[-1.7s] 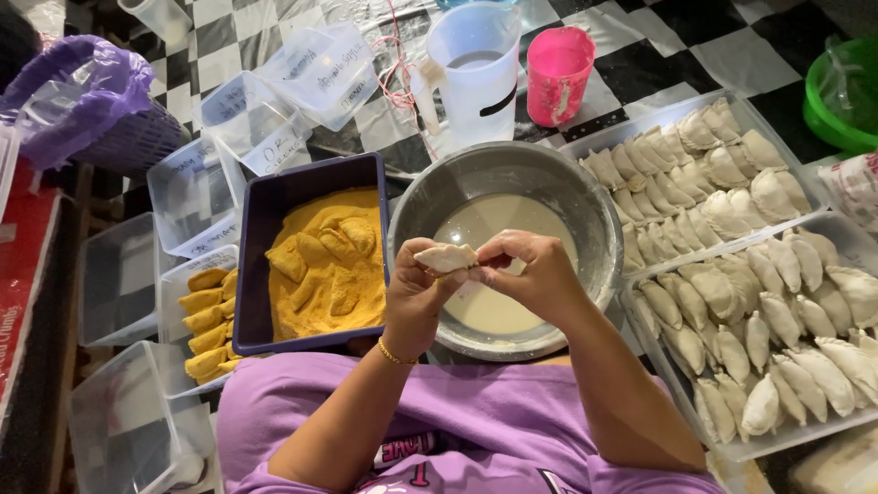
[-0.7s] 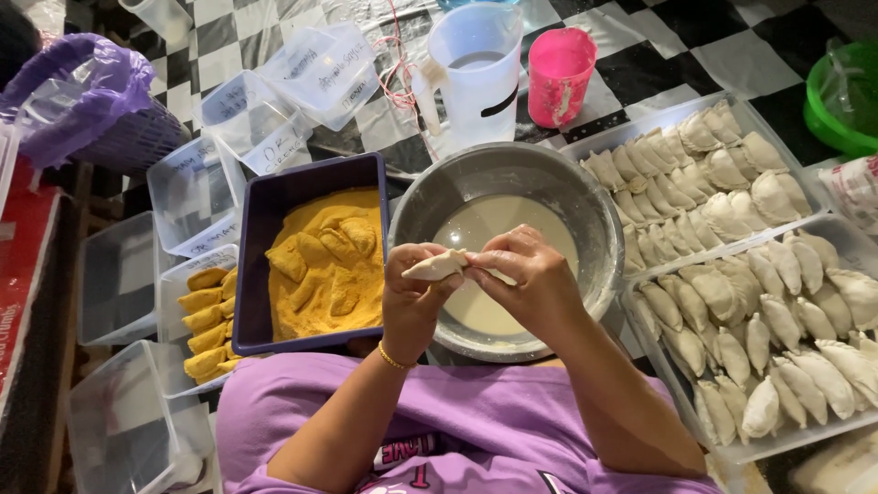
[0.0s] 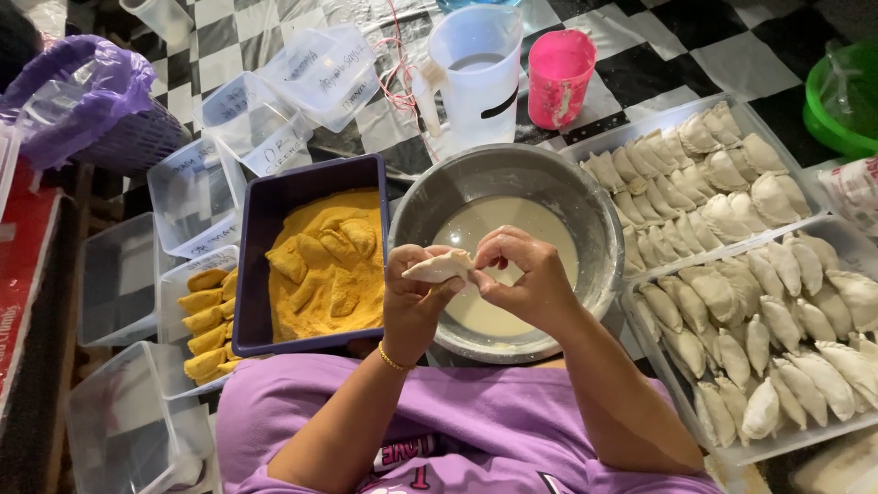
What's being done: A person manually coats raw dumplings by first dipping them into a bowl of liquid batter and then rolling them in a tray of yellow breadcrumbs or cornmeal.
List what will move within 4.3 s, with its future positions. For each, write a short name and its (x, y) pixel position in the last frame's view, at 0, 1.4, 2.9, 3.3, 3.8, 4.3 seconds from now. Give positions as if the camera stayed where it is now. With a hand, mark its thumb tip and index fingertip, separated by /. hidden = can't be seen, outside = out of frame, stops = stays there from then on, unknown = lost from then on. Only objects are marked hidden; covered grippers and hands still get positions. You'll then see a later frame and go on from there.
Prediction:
half-moon dumpling: (439, 268) (434, 257) (437, 250) (432, 248) (447, 259) (462, 272)
left hand: (462, 284)/(427, 260) (450, 267)/(424, 247) (455, 271)/(421, 246) (449, 267)/(415, 243) (469, 286)/(433, 251) (476, 297)/(452, 256)

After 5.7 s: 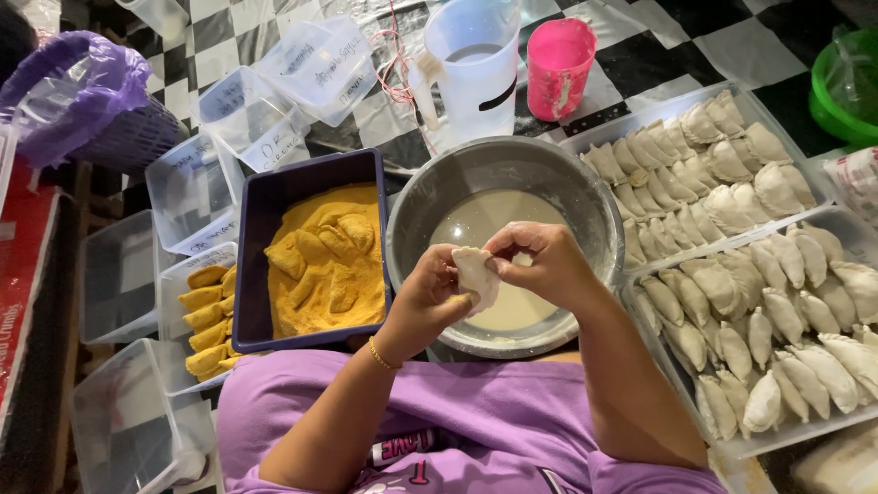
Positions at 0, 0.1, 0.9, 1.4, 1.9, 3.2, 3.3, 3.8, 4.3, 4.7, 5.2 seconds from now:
half-moon dumpling: (475, 274) (472, 273) (461, 256) (462, 265) (471, 275) (478, 244) (504, 248) (510, 274) (481, 273) (489, 253) (494, 240)
crumb-coated dumpling: (343, 292) (343, 292) (343, 292) (343, 292) (343, 292) hidden hidden (368, 304) (342, 280) (317, 284) (325, 281)
left hand: (477, 304)/(468, 261) (477, 300)/(466, 258) (473, 287)/(453, 246) (467, 291)/(449, 246) (480, 300)/(469, 254) (400, 268)/(389, 236) (342, 259)/(333, 242) (381, 299)/(364, 299) (349, 285)/(330, 288) (324, 274)/(304, 280) (322, 267)/(308, 275)
right hand: (494, 267)/(489, 257) (493, 263)/(488, 253) (499, 243)/(483, 234) (487, 260)/(483, 248) (485, 261)/(473, 246) (476, 249)/(475, 234) (495, 258)/(504, 241) (507, 276)/(517, 264) (476, 259)/(483, 259) (496, 240)/(492, 246) (485, 260)/(500, 226)

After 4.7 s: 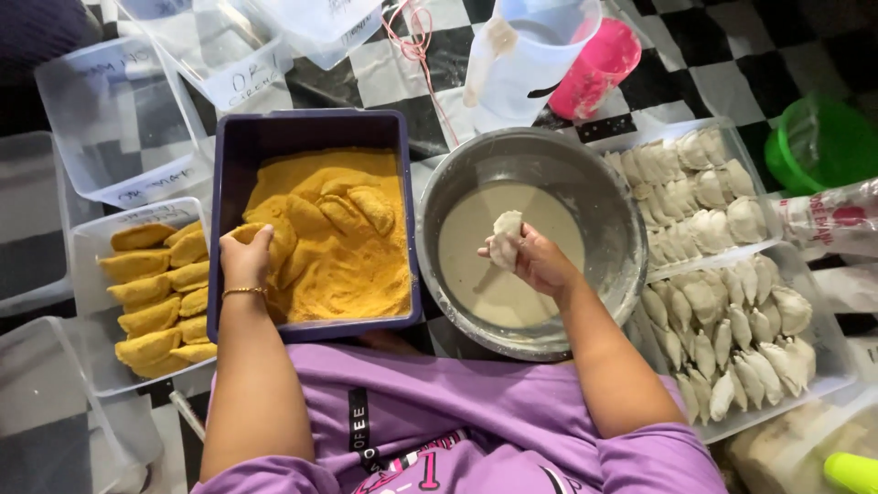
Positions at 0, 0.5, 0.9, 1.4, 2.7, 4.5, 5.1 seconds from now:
half-moon dumpling: (505, 237) (513, 225) (514, 222) (579, 189) (379, 271) (349, 279) (341, 270)
half-moon dumpling: hidden hidden hidden hidden hidden (696, 196) (531, 252)
crumb-coated dumpling: (263, 237) (275, 235) (279, 233) (277, 234) (247, 244) stops
left hand: (277, 227)/(242, 230) (276, 218)/(250, 224) (275, 217)/(255, 223) (273, 217)/(254, 220) (368, 251)/(359, 250) (345, 257)/(316, 270) (342, 241)/(334, 255)
right hand: (517, 225)/(507, 230) (504, 245)/(517, 210) (513, 234)/(520, 208) (546, 191)/(556, 180) (394, 273)/(383, 255) (698, 188)/(697, 188) (521, 252)/(531, 243)

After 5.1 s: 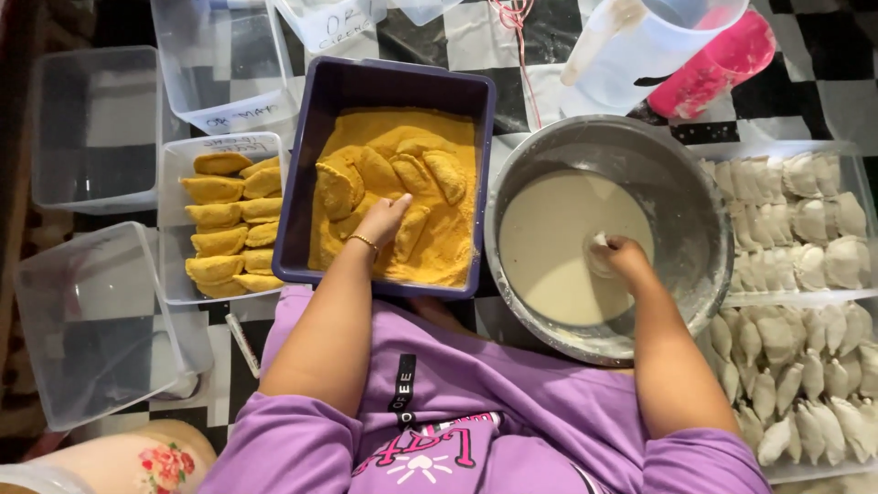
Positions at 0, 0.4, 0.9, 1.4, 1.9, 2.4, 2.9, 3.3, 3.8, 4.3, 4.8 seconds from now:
half-moon dumpling: (410, 231) (418, 235) (375, 179) (376, 172) stops
half-moon dumpling: (601, 252) (604, 231) (570, 246) (579, 229) (579, 217) (576, 214) (646, 189) (641, 189) (551, 209) (442, 241) (436, 232)
left hand: (418, 202)/(404, 215) (435, 240)/(418, 224) (371, 157)/(342, 149) (377, 157)/(361, 151) (383, 158)/(371, 154) (385, 157)/(374, 154) (392, 160)/(383, 156) (422, 194)/(414, 189) (436, 235)/(429, 219) (450, 234)/(439, 234) (419, 207)/(392, 224)
right hand: (592, 250)/(602, 243) (608, 233)/(619, 221) (574, 262)/(582, 239) (562, 248)/(579, 220) (564, 246)/(585, 203) (586, 220)/(579, 202) (614, 183)/(617, 175) (628, 206)/(643, 199) (545, 241)/(547, 213) (485, 226)/(485, 214) (608, 268)/(609, 260)

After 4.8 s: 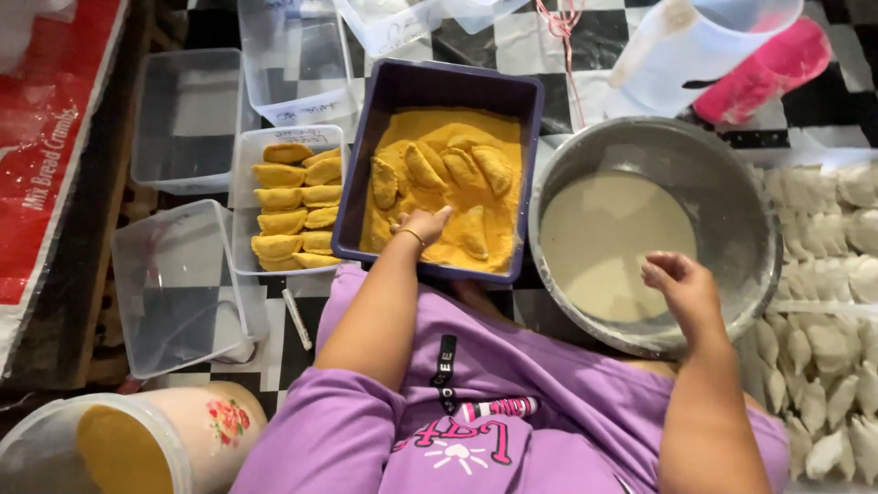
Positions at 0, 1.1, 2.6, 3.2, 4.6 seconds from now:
half-moon dumpling: (472, 231) (476, 229) (470, 209) (426, 189) (297, 194)
left hand: (456, 205)/(429, 222) (483, 245)/(472, 238) (473, 231)/(472, 202) (442, 198)/(427, 175) (320, 196)/(310, 188)
right hand: (649, 269)/(649, 261) (630, 274)/(630, 260) (622, 276)/(624, 260) (625, 276)/(631, 262) (620, 267)/(627, 259)

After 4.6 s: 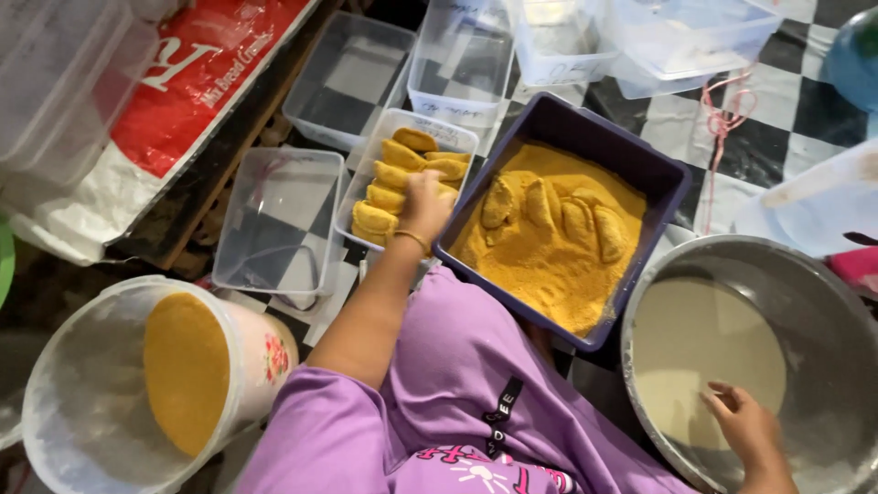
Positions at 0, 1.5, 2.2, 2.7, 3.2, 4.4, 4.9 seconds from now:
half-moon dumpling: (440, 191) (453, 171) (453, 171) (453, 171) (453, 171) (453, 171) hidden
crumb-coated dumpling: (497, 203) (497, 203) (497, 203) (497, 203) (497, 203) (518, 193) (439, 166)
crumb-coated dumpling: hidden (552, 234) (553, 248) (430, 202) stops
left hand: (450, 199)/(444, 186) (549, 219)/(549, 222) (553, 242)/(550, 246) (423, 200)/(429, 180) (433, 213)/(435, 203) (545, 227)/(551, 223) (429, 176)/(441, 162)
right hand: (706, 396)/(714, 391) (699, 394)/(709, 385) (694, 398)/(704, 389) (695, 406)/(702, 396) (690, 401)/(696, 397) (696, 404)/(704, 396) (695, 406)/(700, 402)

